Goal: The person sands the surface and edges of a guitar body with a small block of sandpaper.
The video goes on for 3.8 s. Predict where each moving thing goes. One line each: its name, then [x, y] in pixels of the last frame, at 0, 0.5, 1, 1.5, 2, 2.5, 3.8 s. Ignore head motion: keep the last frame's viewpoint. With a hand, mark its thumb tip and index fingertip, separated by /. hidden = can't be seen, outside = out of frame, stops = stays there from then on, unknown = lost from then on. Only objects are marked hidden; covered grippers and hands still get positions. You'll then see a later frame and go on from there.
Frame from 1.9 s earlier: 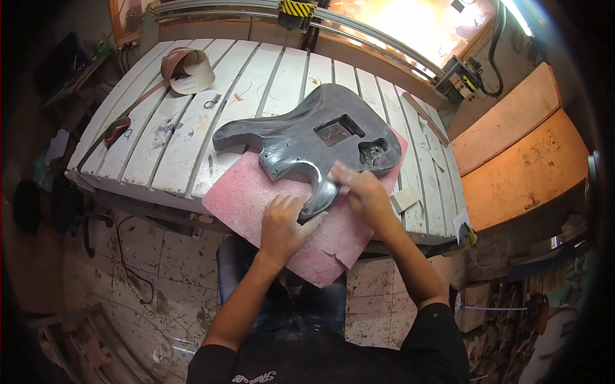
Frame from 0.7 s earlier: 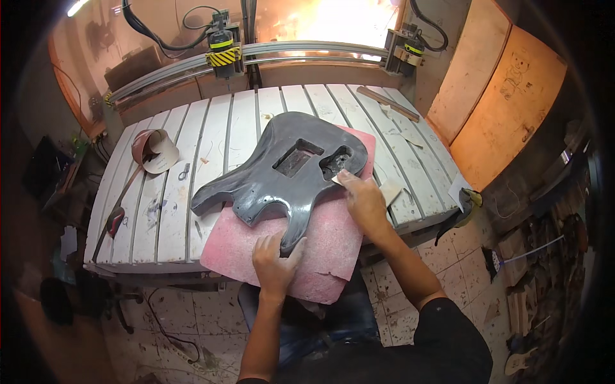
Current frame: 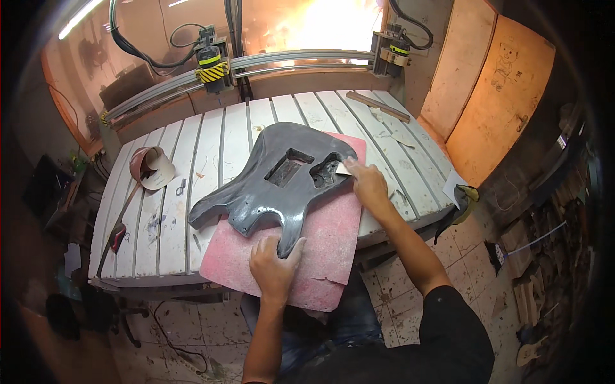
dark grey guitar body: [281, 180] [276, 178] [267, 188] [268, 188] [267, 198] [272, 196] [272, 194]
pink mat: [290, 223] [286, 222] [262, 227] stops
small folded sandpaper piece: [343, 168] [364, 157] [366, 172] [363, 176] [334, 229] [340, 212] [348, 189]
left hand: [301, 242]/[281, 245] [296, 244]/[276, 246] [229, 248]/[207, 234] [332, 228]/[315, 205] [317, 250]/[293, 228] [314, 252]/[292, 227] [337, 234]/[318, 223]
right hand: [356, 179]/[342, 165] [367, 165]/[364, 154] [368, 189]/[364, 169] [373, 189]/[365, 171] [347, 232]/[331, 225] [347, 226]/[332, 217] [358, 204]/[346, 188]

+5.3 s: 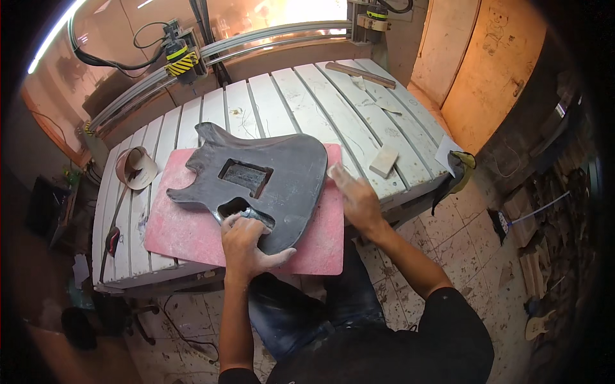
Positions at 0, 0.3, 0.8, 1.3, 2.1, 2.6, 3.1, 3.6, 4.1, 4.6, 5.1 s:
dark grey guitar body: [252, 182] [252, 181] [251, 184] [249, 184] [252, 184] [238, 191] stops
pink mat: [248, 211] [248, 211] [248, 211] [248, 211] [248, 211] [237, 215] stops
small folded sandpaper piece: [334, 173] [318, 195] [313, 191] [293, 229] [308, 206] [312, 184] [327, 174] [323, 163] [318, 154] [324, 151] [325, 201]
left hand: [289, 249]/[264, 234] [290, 250]/[266, 235] [289, 250]/[263, 237] [288, 250]/[261, 237] [284, 251]/[260, 237] [260, 263]/[231, 244] [285, 242]/[252, 203] [295, 233]/[259, 191] [305, 221]/[270, 178] stops
right hand: [336, 195]/[320, 181] [329, 215]/[309, 204] [326, 217]/[314, 186] [312, 248]/[297, 216] [316, 238]/[310, 202] [318, 213]/[311, 181] [335, 202]/[324, 174] [333, 187]/[316, 162] [330, 175]/[313, 159] [336, 163]/[321, 146] [345, 207]/[323, 184]

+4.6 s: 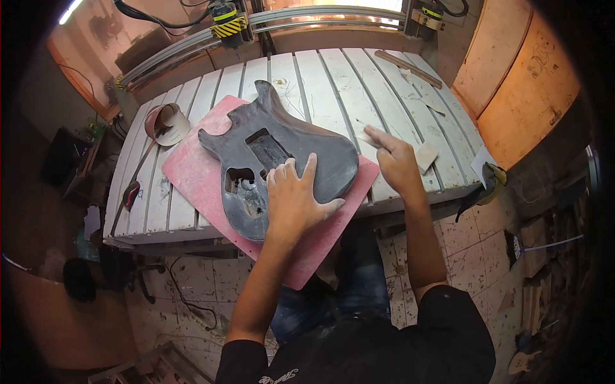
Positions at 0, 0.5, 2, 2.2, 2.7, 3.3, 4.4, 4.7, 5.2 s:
dark grey guitar body: [274, 159] [275, 160] [274, 161] [277, 159] [288, 163] [281, 160] [264, 172] stops
pink mat: [266, 187] [266, 187] [266, 187] [266, 187] [277, 180] [269, 174] [259, 174] stops
small folded sandpaper piece: [370, 135] [363, 185] [353, 169] [357, 173] [381, 186] [347, 203] [302, 185] [294, 197] [320, 171]
left hand: [337, 202]/[310, 154] [337, 204]/[310, 155] [332, 203]/[307, 155] [335, 203]/[312, 155] [290, 240]/[307, 191] [335, 250]/[312, 195] [266, 182]/[258, 170] stops
right hand: [380, 150]/[367, 130] [382, 195]/[364, 168] [363, 202]/[342, 178] [368, 202]/[349, 175] [388, 208]/[384, 178] [348, 232]/[344, 198] [324, 197]/[295, 182] [320, 208]/[290, 193] [339, 188]/[315, 169]

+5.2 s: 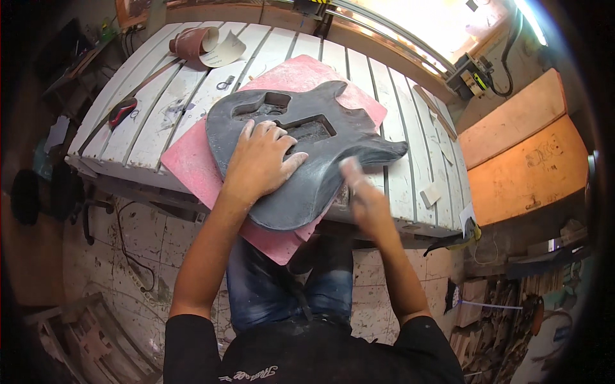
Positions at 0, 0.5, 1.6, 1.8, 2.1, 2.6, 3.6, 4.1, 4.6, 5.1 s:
dark grey guitar body: [295, 149] [300, 144] [301, 143] [301, 141] [303, 138] [299, 139] stops
small folded sandpaper piece: [350, 169] [398, 155] [402, 150] [388, 163] [400, 148] [371, 162] [399, 156] [400, 164] [392, 160] [380, 156]
left hand: [301, 158]/[290, 142] [299, 159]/[289, 144] [290, 158]/[282, 143] [286, 158]/[279, 142] [284, 155]/[277, 140] [280, 155]/[274, 141] [284, 155]/[276, 140] [284, 156]/[277, 140] [286, 156]/[278, 140] [288, 156]/[281, 141]
right hand: [359, 191]/[347, 165] [394, 174]/[393, 150] [399, 168]/[396, 148] [401, 179]/[395, 156] [398, 168]/[397, 145] [373, 180]/[374, 151] [382, 172]/[397, 151] [384, 174]/[395, 157] [372, 175]/[391, 155] [362, 179]/[378, 149]

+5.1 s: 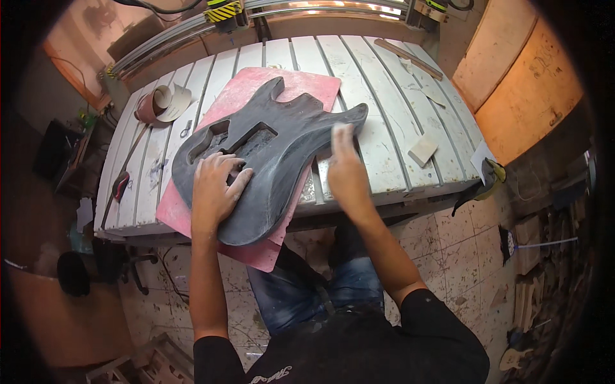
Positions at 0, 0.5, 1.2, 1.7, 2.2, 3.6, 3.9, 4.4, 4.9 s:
dark grey guitar body: [257, 157] [254, 158] [246, 147] [244, 148] [243, 149] [243, 166] stops
small folded sandpaper piece: [342, 133] [349, 144] [316, 128] [282, 156] [324, 119] [247, 245] [288, 179] [285, 179] [298, 166]
left hand: [248, 174]/[240, 162] [263, 238]/[256, 193] [227, 232]/[226, 186] unknown
right hand: [334, 164]/[338, 128] [355, 174]/[346, 146] [326, 160]/[308, 126] [293, 194]/[271, 160] [328, 151]/[311, 117] [289, 243]/[249, 237] [311, 204]/[283, 179] [312, 208]/[283, 182] [315, 199]/[288, 171]

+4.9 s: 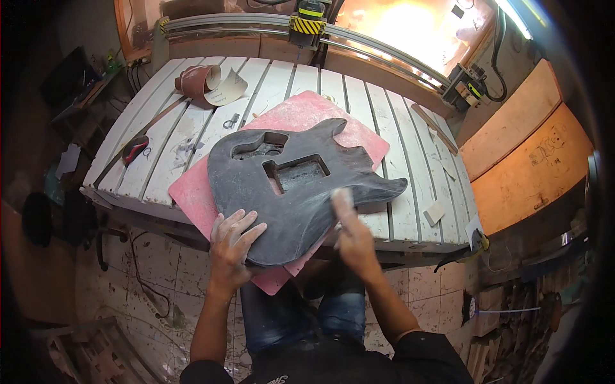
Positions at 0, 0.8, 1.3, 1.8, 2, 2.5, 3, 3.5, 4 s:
small folded sandpaper piece: [341, 199] [401, 177] [402, 183] [390, 184] [401, 180] [364, 174] [358, 172] [357, 149] [359, 151]
left hand: [274, 261]/[263, 226] [275, 269]/[252, 225] [276, 266]/[252, 226] [274, 267]/[249, 227] [277, 266]/[253, 228] [277, 264]/[254, 227] stops
right hand: [346, 231]/[332, 200] [398, 198]/[391, 179] [401, 197]/[396, 179] [397, 200]/[390, 179] [398, 193]/[392, 174] [366, 197]/[357, 175] [368, 188]/[355, 169] [364, 164]/[355, 155] [368, 164]/[358, 157]

